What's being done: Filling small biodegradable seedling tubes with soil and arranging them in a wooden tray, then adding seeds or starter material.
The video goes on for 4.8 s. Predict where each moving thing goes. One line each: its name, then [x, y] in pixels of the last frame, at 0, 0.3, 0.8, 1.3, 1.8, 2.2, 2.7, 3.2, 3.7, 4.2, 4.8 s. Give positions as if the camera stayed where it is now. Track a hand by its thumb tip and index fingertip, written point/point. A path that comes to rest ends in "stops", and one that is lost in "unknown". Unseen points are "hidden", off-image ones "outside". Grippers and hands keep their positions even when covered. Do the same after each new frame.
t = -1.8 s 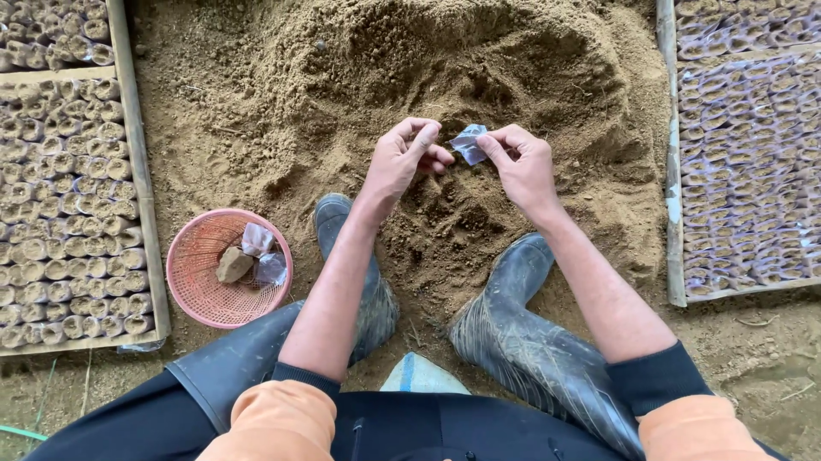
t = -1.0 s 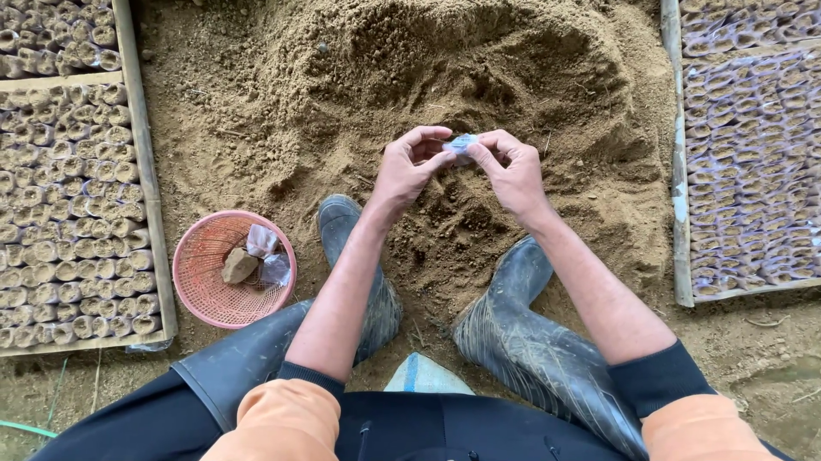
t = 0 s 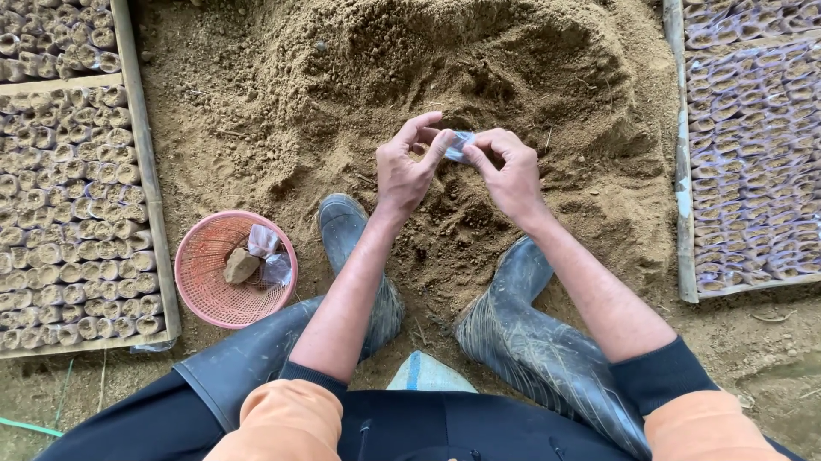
small clear plastic seedling tube: [458, 146] [457, 142] [451, 146] [414, 149] [424, 149] [442, 150] [444, 152] [431, 153] [413, 145] hidden hidden
left hand: [450, 134]/[441, 115] [447, 136]/[432, 112] [454, 145]/[440, 119] [400, 131]/[397, 115] [419, 136]/[410, 116] [431, 141]/[432, 120] [434, 147]/[437, 129] [438, 148]/[430, 124] [406, 147]/[414, 123] [454, 221]/[454, 215] [450, 214]/[451, 207]
right hand: [466, 148]/[467, 153] [466, 150]/[470, 149] [460, 157]/[467, 155] [457, 217]/[472, 171] [493, 198]/[475, 175] [467, 187]/[472, 160] [462, 155]/[459, 160] [432, 191]/[439, 158] [468, 217]/[464, 188] [481, 196]/[480, 174] [473, 219]/[438, 182]

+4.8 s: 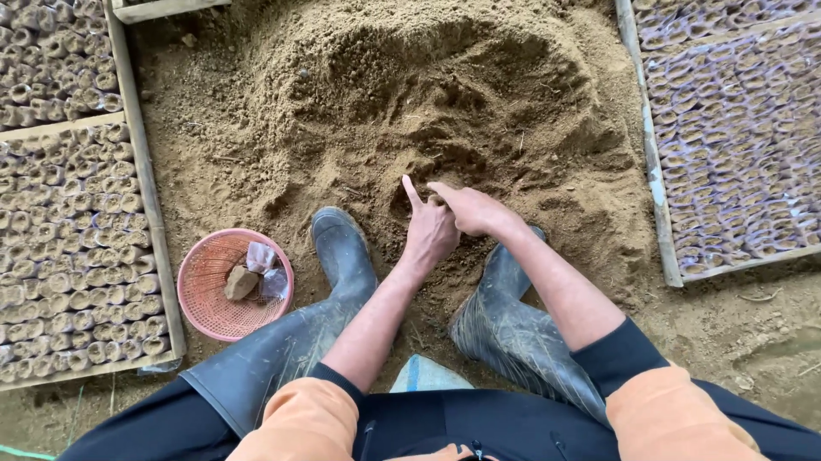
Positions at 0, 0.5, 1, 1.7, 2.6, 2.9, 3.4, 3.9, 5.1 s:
right hand: [465, 220]/[430, 188] [457, 230]/[455, 181] [462, 215]/[451, 191] [460, 230]/[452, 181] [473, 218]/[435, 189] [464, 228]/[459, 177] [460, 208]/[452, 193] [467, 200]/[456, 171] [481, 180]/[458, 156]

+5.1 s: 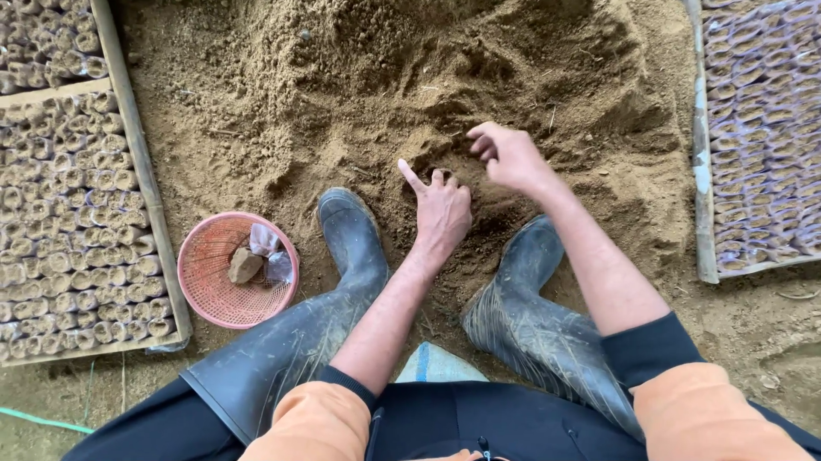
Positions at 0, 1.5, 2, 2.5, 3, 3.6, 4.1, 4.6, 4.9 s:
left hand: [455, 198]/[456, 194] [453, 195]/[454, 192] [447, 191]/[453, 193] [448, 202]/[452, 208] [456, 206]/[456, 198] [433, 200]/[431, 188] [472, 204]/[475, 182] stops
right hand: [496, 163]/[471, 134] [450, 160]/[451, 162] [521, 174]/[524, 161] [485, 180]/[483, 167] [442, 172]/[462, 218] [464, 188]/[451, 166] [466, 193]/[454, 176] [485, 177]/[446, 181] [483, 186]/[445, 187]

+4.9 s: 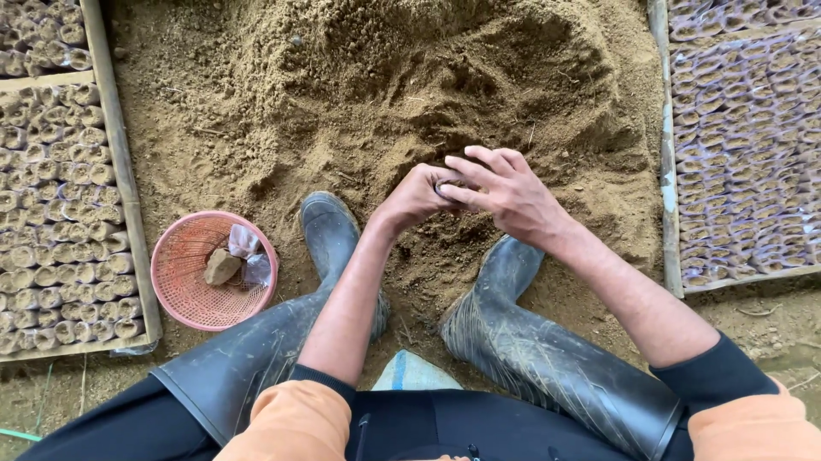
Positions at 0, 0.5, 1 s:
small clear plastic seedling tube: [448, 190] [448, 189] [457, 173]
left hand: [466, 204]/[471, 183] [467, 212]/[472, 194] [449, 172]/[469, 162]
right hand: [480, 185]/[443, 183] [469, 194]/[453, 187] [470, 181]/[470, 175]

